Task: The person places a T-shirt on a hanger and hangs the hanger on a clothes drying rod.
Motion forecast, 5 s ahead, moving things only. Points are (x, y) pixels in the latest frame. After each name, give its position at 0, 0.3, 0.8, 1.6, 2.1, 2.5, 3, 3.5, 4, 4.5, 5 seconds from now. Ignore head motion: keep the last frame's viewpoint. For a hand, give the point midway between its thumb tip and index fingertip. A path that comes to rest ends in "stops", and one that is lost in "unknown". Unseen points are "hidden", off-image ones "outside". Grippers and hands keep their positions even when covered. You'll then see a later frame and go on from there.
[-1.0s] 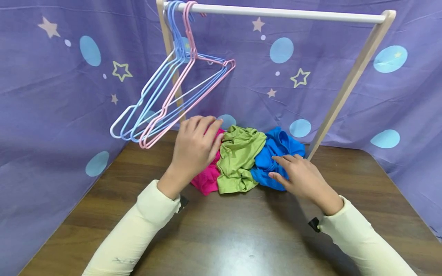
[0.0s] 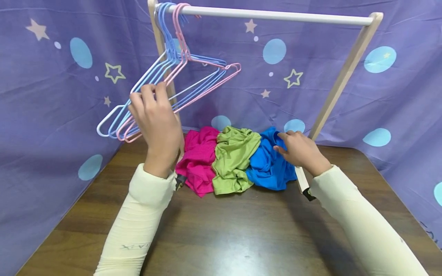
pink wire hanger: (188, 79) (193, 80) (198, 76) (207, 75) (214, 68) (231, 86) (243, 119) (242, 123) (243, 125) (247, 127) (250, 125)
left hand: (159, 88) (164, 91) (173, 97) (185, 96) (189, 96) (199, 113) (206, 132) (204, 135) (203, 138) (211, 141) (218, 141)
right hand: (271, 141) (274, 133) (272, 138) (275, 140) (278, 130) (279, 128) (273, 131) (282, 129) (282, 123) (286, 123) (278, 119)

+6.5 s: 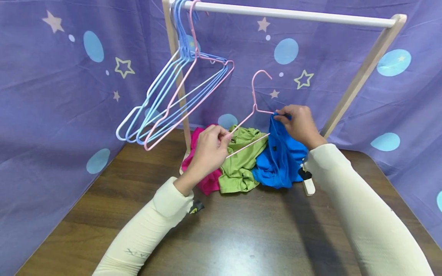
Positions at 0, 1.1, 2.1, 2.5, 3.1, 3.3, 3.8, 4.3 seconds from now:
pink wire hanger: (257, 122) (257, 119) (260, 117) (264, 114) (273, 110) (276, 110) (286, 108) (295, 108)
blue T-shirt: (280, 154) (280, 150) (281, 147) (284, 145) (288, 143) (288, 143) (286, 144) (283, 141)
left hand: (226, 137) (226, 135) (240, 135) (264, 154) (271, 169) (273, 175) (258, 162) (247, 146)
right hand: (270, 115) (266, 107) (258, 103) (264, 101) (272, 96) (275, 95) (286, 94) (293, 95)

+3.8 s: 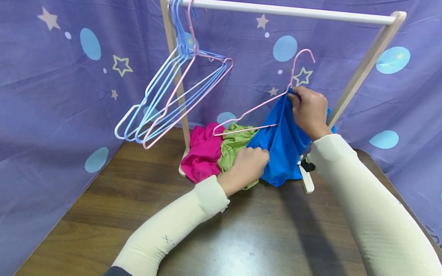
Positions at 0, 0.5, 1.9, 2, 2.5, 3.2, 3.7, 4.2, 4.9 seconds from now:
pink wire hanger: (285, 107) (294, 106) (296, 101) (298, 100) (307, 96) (301, 102) (295, 101) (285, 103) (276, 106)
blue T-shirt: (285, 142) (282, 140) (274, 139) (274, 138) (270, 134) (269, 137) (267, 140) (266, 141) (261, 141)
left hand: (257, 160) (246, 145) (238, 116) (235, 109) (222, 117) (219, 109) (221, 111) (225, 108) (237, 103)
right hand: (285, 92) (293, 93) (292, 89) (295, 88) (303, 83) (300, 88) (295, 90) (283, 90) (273, 94)

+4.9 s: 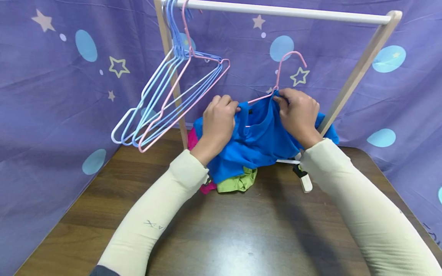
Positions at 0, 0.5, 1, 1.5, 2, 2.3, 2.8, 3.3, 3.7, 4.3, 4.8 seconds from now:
pink wire hanger: (273, 107) (265, 108) (255, 102) (247, 102) (238, 102) (231, 102) (229, 102) (237, 106) (237, 108) (240, 108) (241, 108)
blue T-shirt: (258, 142) (256, 142) (252, 139) (248, 138) (247, 139) (246, 138) (247, 138) (248, 141) stops
left hand: (233, 104) (235, 105) (225, 99) (217, 102) (208, 106) (206, 107) (203, 108) (210, 109) (209, 110) (213, 110) (214, 110)
right hand: (270, 95) (263, 94) (272, 94) (292, 94) (301, 94) (304, 101) (306, 107) (279, 100) (274, 103) (277, 102) (280, 102)

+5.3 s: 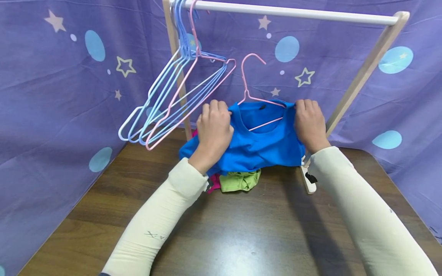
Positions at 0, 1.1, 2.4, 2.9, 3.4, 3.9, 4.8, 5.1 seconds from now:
pink wire hanger: (248, 109) (257, 114) (284, 111) (288, 108) (285, 109) (281, 111) (279, 110) (278, 108)
left hand: (221, 111) (228, 113) (212, 119) (209, 120) (226, 116) (227, 119) (219, 119) (221, 117)
right hand: (292, 106) (255, 102) (282, 95) (286, 93) (284, 94) (279, 97) (280, 102) (271, 101)

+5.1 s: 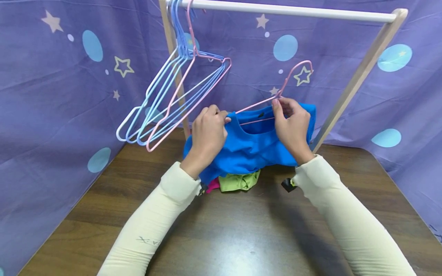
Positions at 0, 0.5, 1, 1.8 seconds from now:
pink wire hanger: (276, 107) (275, 105) (276, 102) (292, 80)
blue T-shirt: (251, 145) (251, 144) (252, 142) (267, 133)
left hand: (219, 116) (221, 117) (226, 121) (211, 101)
right hand: (270, 100) (263, 93) (264, 89) (282, 65)

